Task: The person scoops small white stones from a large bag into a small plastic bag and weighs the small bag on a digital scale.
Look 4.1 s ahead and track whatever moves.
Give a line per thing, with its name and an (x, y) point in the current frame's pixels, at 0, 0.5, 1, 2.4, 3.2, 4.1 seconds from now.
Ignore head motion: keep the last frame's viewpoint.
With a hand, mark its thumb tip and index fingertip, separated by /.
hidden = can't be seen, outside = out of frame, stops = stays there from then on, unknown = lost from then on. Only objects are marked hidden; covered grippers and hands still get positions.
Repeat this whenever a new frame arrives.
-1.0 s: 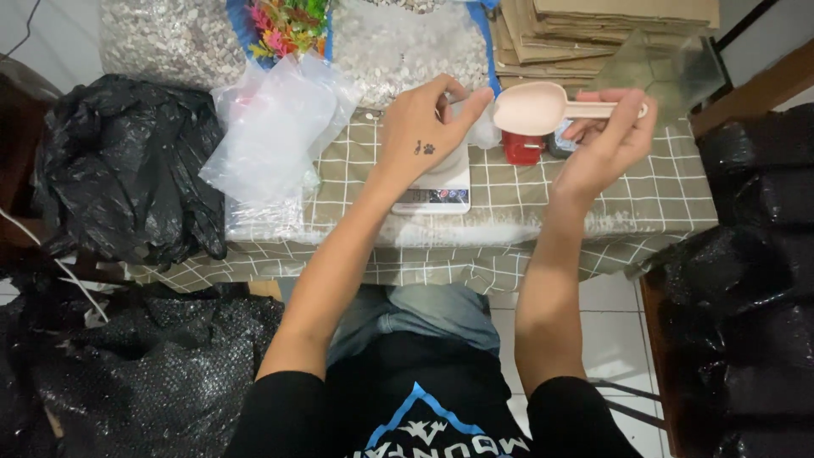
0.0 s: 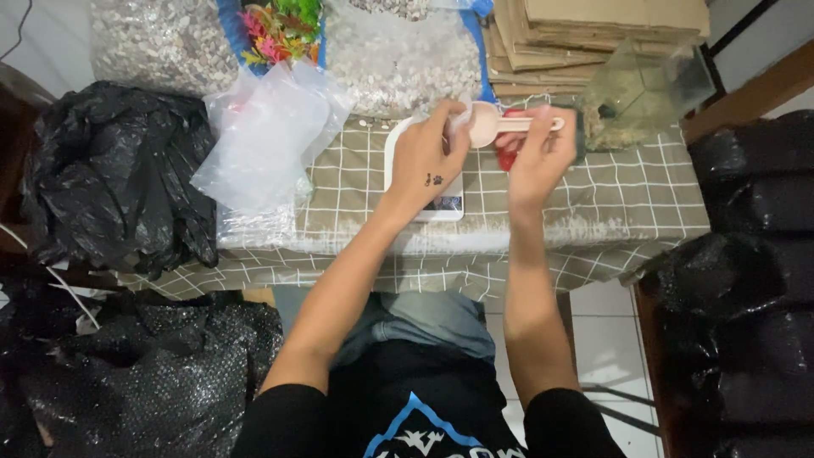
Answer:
pale pink plastic scoop: (493, 125) (500, 124) (488, 127) (495, 114) outside (515, 117)
small clear plastic bag of white stones: (457, 130) (437, 138) (442, 137) (434, 131) stops
left hand: (464, 132)/(463, 116) (412, 123)/(421, 113) (458, 111)/(461, 112) (411, 138)/(406, 132) (365, 96)/(372, 74) (402, 115)/(411, 103)
right hand: (551, 111)/(529, 115) (557, 101)/(539, 108) (540, 106)/(526, 111) (545, 96)/(528, 104) outside (591, 100)/(557, 103)

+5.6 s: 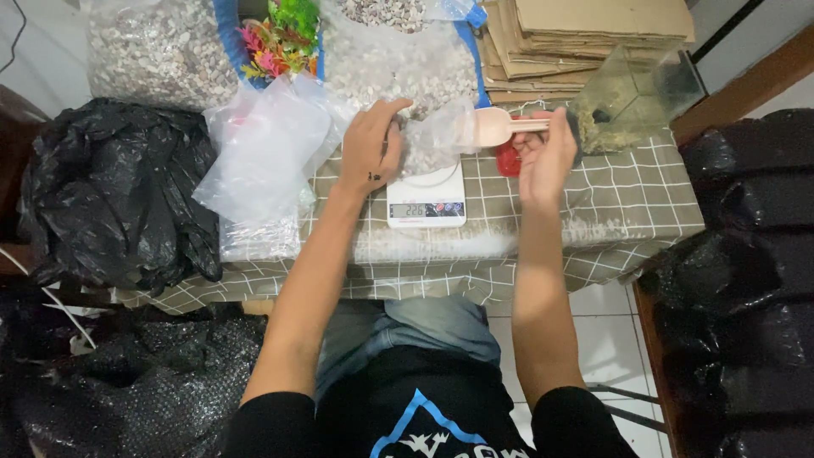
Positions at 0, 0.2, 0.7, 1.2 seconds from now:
pale pink plastic scoop: (504, 126) (524, 123) (446, 21) (520, 103)
left hand: (392, 123)/(414, 102) (384, 116)/(405, 96) (377, 121)/(391, 101) (394, 130)/(411, 120)
right hand: (564, 111)/(538, 116) (591, 112)/(563, 115) (480, 4)/(467, 3) (588, 89)/(563, 88)

